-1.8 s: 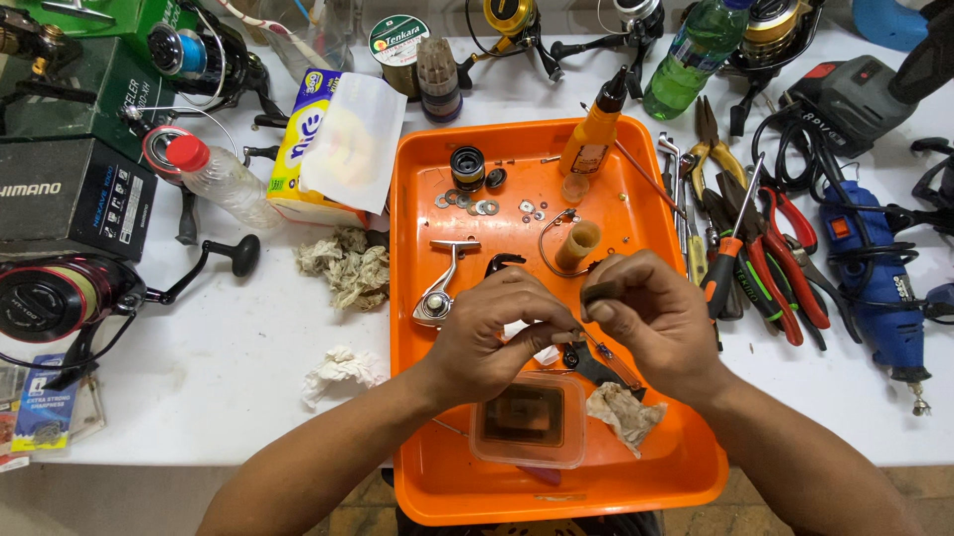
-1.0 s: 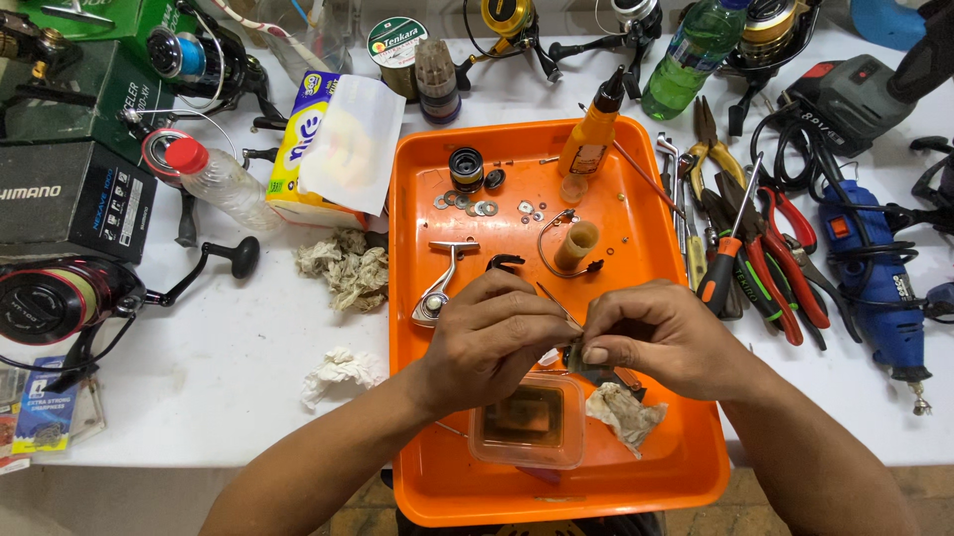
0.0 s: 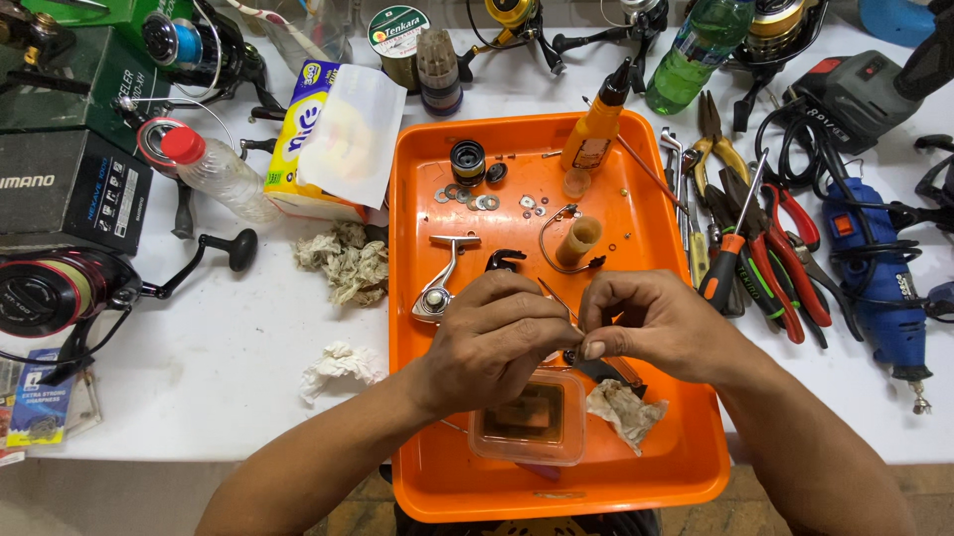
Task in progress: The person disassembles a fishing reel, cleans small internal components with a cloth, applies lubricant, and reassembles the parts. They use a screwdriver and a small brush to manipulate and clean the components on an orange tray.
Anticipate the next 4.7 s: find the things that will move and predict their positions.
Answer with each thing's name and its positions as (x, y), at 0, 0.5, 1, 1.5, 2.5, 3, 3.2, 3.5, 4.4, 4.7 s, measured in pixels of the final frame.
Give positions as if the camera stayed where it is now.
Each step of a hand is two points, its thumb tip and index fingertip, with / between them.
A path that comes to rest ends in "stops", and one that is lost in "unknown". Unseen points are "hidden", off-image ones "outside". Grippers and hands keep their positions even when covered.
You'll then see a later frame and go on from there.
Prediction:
small grey sandpaper piece: (590, 356) (587, 325) (606, 302) stops
clear plastic tub of dark liquid: (528, 415) (528, 415) (528, 415) (528, 415) (528, 415) (508, 412) (494, 406) (477, 395) stops
tiny metal reel part: (577, 338) (574, 324) (564, 318) hidden hidden hidden hidden hidden (482, 277) (487, 278)
left hand: (569, 332)/(579, 336) (566, 323)/(571, 325) (562, 320)/(562, 311) (511, 290)/(535, 305) (417, 232)/(419, 228) (401, 219)/(410, 220) (404, 222)/(412, 221) (419, 226)/(418, 222) (479, 282)/(476, 270) (484, 283)/(480, 270)
right hand: (579, 341)/(586, 337) (591, 318)/(592, 318) (599, 285)/(618, 280) (718, 174)/(733, 200) (563, 260)/(568, 242) (542, 377)/(548, 370) (525, 368)/(529, 360) (503, 348)/(507, 347) (661, 190)/(681, 183) (677, 191)/(685, 188)

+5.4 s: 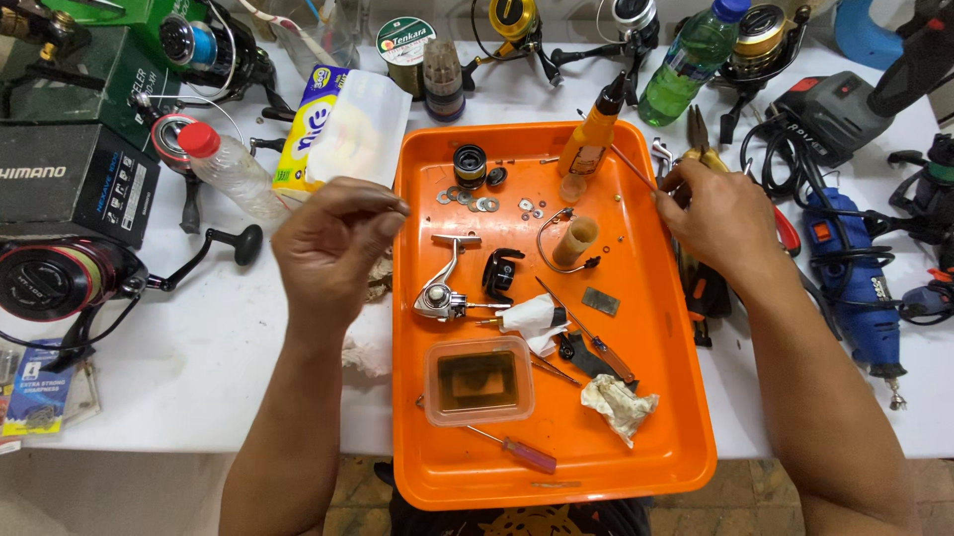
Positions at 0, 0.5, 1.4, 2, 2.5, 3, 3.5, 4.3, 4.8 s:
thin red paintbrush: (637, 171) (622, 168) (569, 190) (525, 246) (521, 241) (544, 228) (534, 203) (619, 237) (711, 245)
tiny metal reel part: (405, 210) (430, 227) (472, 257) (473, 250) (472, 253) (478, 261) (457, 241) (518, 225) (558, 214)
left hand: (395, 218)/(391, 202) (352, 196)/(333, 182) (458, 263)/(464, 244) (463, 264)/(465, 240) (484, 273)/(477, 237) (484, 267)/(478, 250) (464, 247)/(458, 236) (502, 276)/(480, 235) (581, 372)/(573, 357)
right hand: (661, 198)/(668, 192) (662, 197)/(663, 191) (542, 250)/(556, 237) (535, 255)/(551, 240) (531, 254)/(537, 236) (532, 253)/(538, 242) (499, 278)/(515, 277) (549, 247)/(539, 234) (619, 209)/(610, 207)

